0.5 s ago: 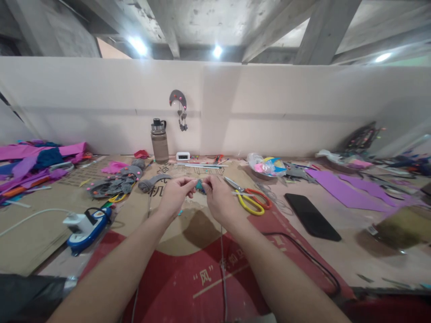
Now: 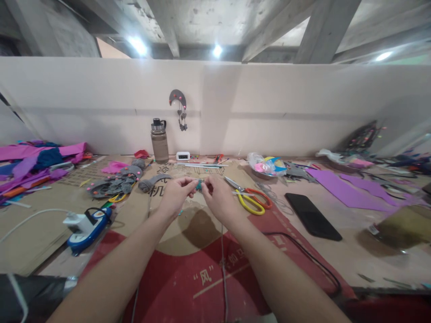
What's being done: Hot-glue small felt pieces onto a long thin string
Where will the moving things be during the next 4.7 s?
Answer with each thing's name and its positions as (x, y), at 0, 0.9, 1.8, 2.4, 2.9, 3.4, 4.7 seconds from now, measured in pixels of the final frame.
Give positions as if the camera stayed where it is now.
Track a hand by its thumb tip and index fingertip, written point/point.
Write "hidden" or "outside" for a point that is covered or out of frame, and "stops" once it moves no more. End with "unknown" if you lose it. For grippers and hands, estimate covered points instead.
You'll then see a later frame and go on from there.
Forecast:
teal felt star: (199, 186) (184, 176) stops
long thin grey string: (222, 247) (201, 246) (200, 235) stops
blue hot glue gun: hidden (217, 194) (206, 172) (205, 173) stops
left hand: (199, 181)/(199, 184) (183, 172)/(180, 176) (180, 171)/(178, 176) stops
right hand: (204, 184)/(205, 189) (223, 180)/(228, 189) (204, 186)/(201, 182) (203, 187)/(201, 184) (204, 187)/(202, 179) stops

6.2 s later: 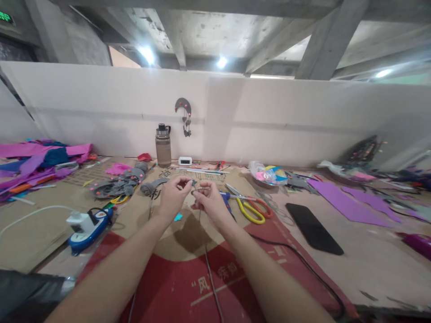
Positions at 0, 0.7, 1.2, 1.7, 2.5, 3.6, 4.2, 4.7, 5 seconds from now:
teal felt star: (193, 184) (199, 187) (199, 189) (201, 190) (200, 193) (200, 192) (200, 193) (204, 191) (203, 194)
long thin grey string: (205, 247) (219, 248) (220, 248) (221, 252) stops
left hand: (192, 182)/(192, 182) (197, 183)/(197, 185) (200, 184)/(198, 188) (201, 187)/(200, 191) (203, 191)/(201, 191) (203, 191)/(200, 191) (202, 191)/(200, 191) (192, 192)/(195, 189) (196, 187)/(198, 195)
right hand: (195, 192)/(202, 185) (202, 187)/(203, 191) (203, 187)/(205, 191) (205, 187)/(205, 189) (203, 191)/(203, 192) (203, 189)/(204, 191) (204, 191)/(204, 191) (208, 188)/(209, 190) (207, 191)/(208, 193)

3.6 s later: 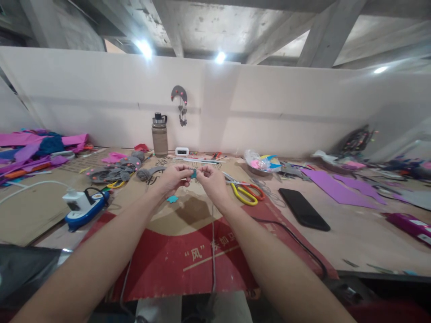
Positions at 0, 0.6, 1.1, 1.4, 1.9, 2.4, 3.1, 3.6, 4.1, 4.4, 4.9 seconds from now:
left hand: (196, 172)/(194, 173) (196, 173)/(194, 174) (186, 176)/(189, 173) (190, 170)/(192, 178) (197, 175)/(196, 177) (196, 174)/(194, 176) (196, 172)/(193, 174) (196, 173)/(195, 173) (195, 176)/(193, 179) (196, 177)/(195, 176) (193, 169)/(191, 167)

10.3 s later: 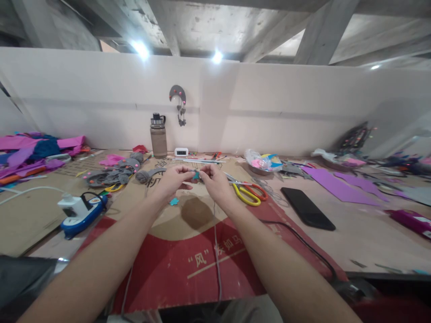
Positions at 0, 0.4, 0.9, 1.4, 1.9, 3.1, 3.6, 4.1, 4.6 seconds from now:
teal felt star: (197, 176) (197, 178) (197, 177) (196, 175) (198, 177) (176, 160) stops
long thin grey string: (215, 233) (216, 234) (217, 234) (216, 234) (216, 233) (193, 227) (188, 230) (195, 224) (194, 226)
blue hot glue gun: hidden hidden hidden hidden hidden (215, 184) (214, 161) (200, 160) (199, 163)
left hand: (197, 173)/(193, 174) (199, 174)/(198, 175) (198, 173)/(196, 175) (197, 172)/(195, 173) (200, 174)/(199, 175) (175, 158)/(173, 160) stops
right hand: (201, 172)/(201, 172) (201, 174)/(201, 177) (203, 174)/(202, 175) (201, 174)/(201, 180) (202, 175)/(203, 180) (219, 180)/(223, 184) (214, 175)/(214, 172) (198, 175)/(196, 172) (197, 177)/(196, 174)

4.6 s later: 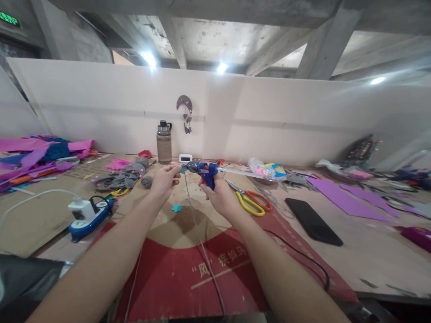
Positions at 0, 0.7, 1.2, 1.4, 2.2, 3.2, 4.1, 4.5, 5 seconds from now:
teal felt star: (183, 169) (183, 169) (183, 169) (183, 169) (180, 168) (199, 176) (201, 178) stops
long thin grey string: (199, 233) (199, 234) (199, 235) (199, 235) (199, 235) (199, 234) (211, 238) (214, 238) (216, 239)
blue hot glue gun: (205, 170) (205, 171) (205, 170) (206, 171) hidden (232, 189) stops
left hand: (183, 166)/(180, 168) (184, 166)/(180, 168) (184, 166)/(181, 168) (184, 166)/(180, 167) (181, 165)/(177, 168) (199, 174)/(196, 176) (203, 175)/(200, 178) (205, 175)/(201, 181) (205, 177)/(204, 177)

